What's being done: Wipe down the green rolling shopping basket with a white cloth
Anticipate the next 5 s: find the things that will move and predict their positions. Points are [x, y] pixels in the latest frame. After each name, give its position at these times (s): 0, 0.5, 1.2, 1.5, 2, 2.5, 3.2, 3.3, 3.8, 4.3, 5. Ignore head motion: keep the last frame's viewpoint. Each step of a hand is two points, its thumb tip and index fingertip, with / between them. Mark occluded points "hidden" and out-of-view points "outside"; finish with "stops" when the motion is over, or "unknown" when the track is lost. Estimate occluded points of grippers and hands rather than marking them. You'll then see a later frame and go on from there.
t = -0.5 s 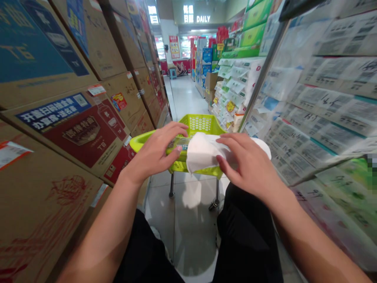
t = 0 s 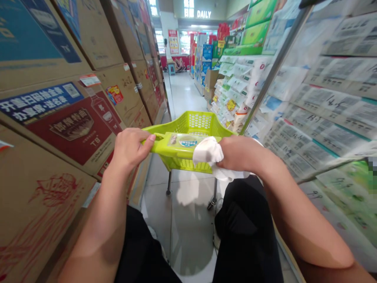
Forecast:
green rolling shopping basket: [193, 142] [187, 139] [187, 141] [187, 141] [180, 142] [178, 144] [191, 141] [189, 140] [188, 141] [197, 144] [195, 146]
white cloth: [217, 156] [219, 139] [218, 142] [225, 140] [223, 141] [215, 141] [223, 137] [223, 136] [222, 120] [239, 130] [235, 150]
left hand: [155, 136]/[151, 146] [154, 132]/[154, 141] [154, 132]/[154, 142] [158, 134]/[157, 145] [166, 139]/[164, 148] [154, 139]/[159, 127] [186, 158]/[185, 138] [189, 157]/[185, 138] [206, 163]/[201, 140] [177, 154]/[173, 141] [178, 155]/[175, 147]
right hand: [219, 162]/[221, 156] [223, 140]/[225, 142] [219, 146]/[224, 143] [227, 140]/[230, 143] [209, 138]/[211, 135] [167, 137]/[185, 145] [195, 142]/[202, 153] [192, 143]/[199, 152] [212, 111]/[218, 127] [235, 123]/[240, 146] [207, 151]/[209, 139]

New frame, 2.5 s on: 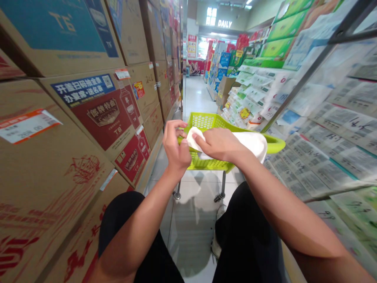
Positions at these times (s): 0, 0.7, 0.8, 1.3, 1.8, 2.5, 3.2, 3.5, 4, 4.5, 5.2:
green rolling shopping basket: [206, 143] [215, 142] [213, 141] [209, 142] [213, 146] [211, 148] [216, 145] [216, 143] [213, 141] stops
white cloth: [239, 145] [248, 142] [248, 141] [248, 127] [264, 138] [257, 157] [221, 161] [220, 158] [259, 145] [243, 148] [232, 151]
left hand: [185, 135]/[189, 125] [208, 157]/[205, 139] [210, 157]/[205, 139] [224, 165]/[221, 142] [193, 153]/[190, 140] [194, 155]/[191, 146] [195, 158]/[193, 154] [185, 152]/[174, 154] [186, 151]/[174, 152] [189, 153]/[177, 154] [187, 153]/[178, 153]
right hand: [194, 135]/[206, 145] [222, 143]/[223, 155] [219, 144]/[220, 154] [241, 117]/[240, 132] [262, 131]/[262, 153] [229, 153]/[229, 143] [205, 154]/[215, 154] [213, 148]/[219, 151] [265, 137]/[265, 140] [232, 146]/[239, 143] [224, 143]/[227, 146]

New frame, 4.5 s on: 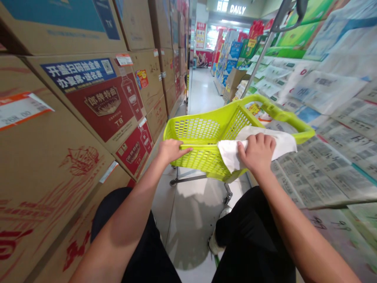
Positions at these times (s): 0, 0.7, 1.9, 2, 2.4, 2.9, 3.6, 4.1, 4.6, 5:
green rolling shopping basket: [219, 137] [219, 135] [227, 135] [227, 135] [226, 133] stops
white cloth: [253, 147] [240, 149] [218, 150] [218, 151] [228, 149] [220, 152] [218, 155] [216, 152] [210, 153] [213, 154]
left hand: [192, 149]/[179, 149] [190, 148]/[181, 148] [195, 153]/[191, 151] [195, 153]/[191, 151] [194, 153]/[191, 148] [197, 146]/[198, 147] [192, 152]/[196, 147] [191, 156]/[193, 150] [184, 150]/[184, 150] [190, 152]/[187, 155]
right hand: [240, 144]/[248, 142] [231, 140]/[235, 143] [198, 158]/[203, 143] [200, 155]/[201, 144] [216, 149]/[222, 142] [214, 148]/[210, 145] [240, 155]/[247, 162] [260, 145]/[258, 154] [211, 151]/[209, 145] [213, 148]/[213, 148]

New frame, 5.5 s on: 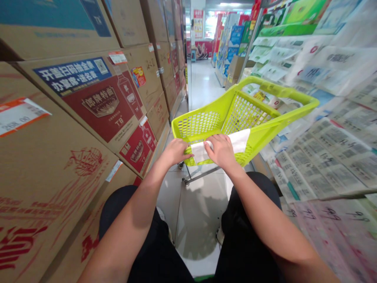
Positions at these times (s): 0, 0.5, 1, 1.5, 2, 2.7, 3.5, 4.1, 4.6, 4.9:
white cloth: [224, 145] [257, 137] [230, 142] [243, 140] [235, 142] [221, 146] [226, 144] [226, 144] [229, 145] [246, 139]
left hand: [192, 155]/[186, 152] [192, 151]/[186, 151] [188, 149]/[182, 150] [191, 151]/[185, 150] [187, 151]/[183, 151] [189, 154]/[186, 153] [185, 151]/[190, 144] [182, 148]/[187, 144] stops
right hand: [204, 144]/[207, 145] [231, 136]/[232, 136] [210, 142]/[212, 138] [219, 141]/[218, 139] [213, 143]/[215, 143] [199, 148]/[197, 147] [209, 145]/[208, 140] [227, 140]/[228, 133] [214, 142]/[218, 140] [228, 135]/[230, 135]

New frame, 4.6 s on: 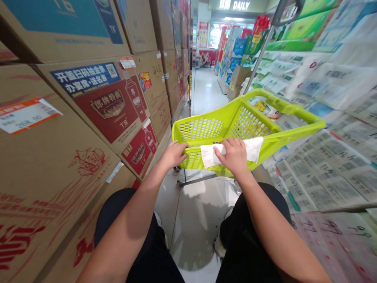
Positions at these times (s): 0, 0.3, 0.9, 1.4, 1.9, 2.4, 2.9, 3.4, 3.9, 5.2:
white cloth: [231, 152] [248, 147] [252, 147] [217, 156] [233, 149] [248, 146] [220, 155] [217, 154] [240, 149] [236, 149]
right hand: [217, 148]/[220, 146] [231, 142]/[232, 142] [237, 141]/[237, 143] [203, 154]/[204, 149] [213, 150]/[216, 145] [233, 141]/[232, 141] [212, 151]/[210, 148] [204, 155]/[207, 147] [222, 146]/[224, 143] [223, 147]/[224, 143]

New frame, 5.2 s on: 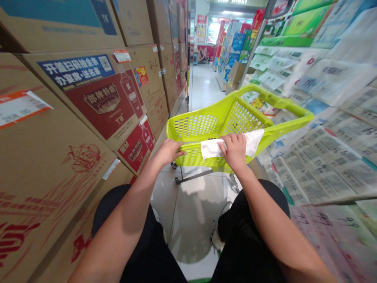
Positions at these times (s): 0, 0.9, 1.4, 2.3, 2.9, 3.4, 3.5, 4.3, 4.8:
white cloth: [233, 145] [212, 149] [238, 144] [241, 144] [209, 150] [218, 148] [209, 150] [208, 150] [242, 143]
right hand: [220, 143]/[221, 139] [196, 148]/[202, 146] [222, 142]/[227, 141] [227, 141]/[229, 137] [199, 151]/[201, 139] [202, 152]/[208, 139] [192, 157]/[197, 141] [194, 155]/[196, 141] [222, 143]/[225, 136]

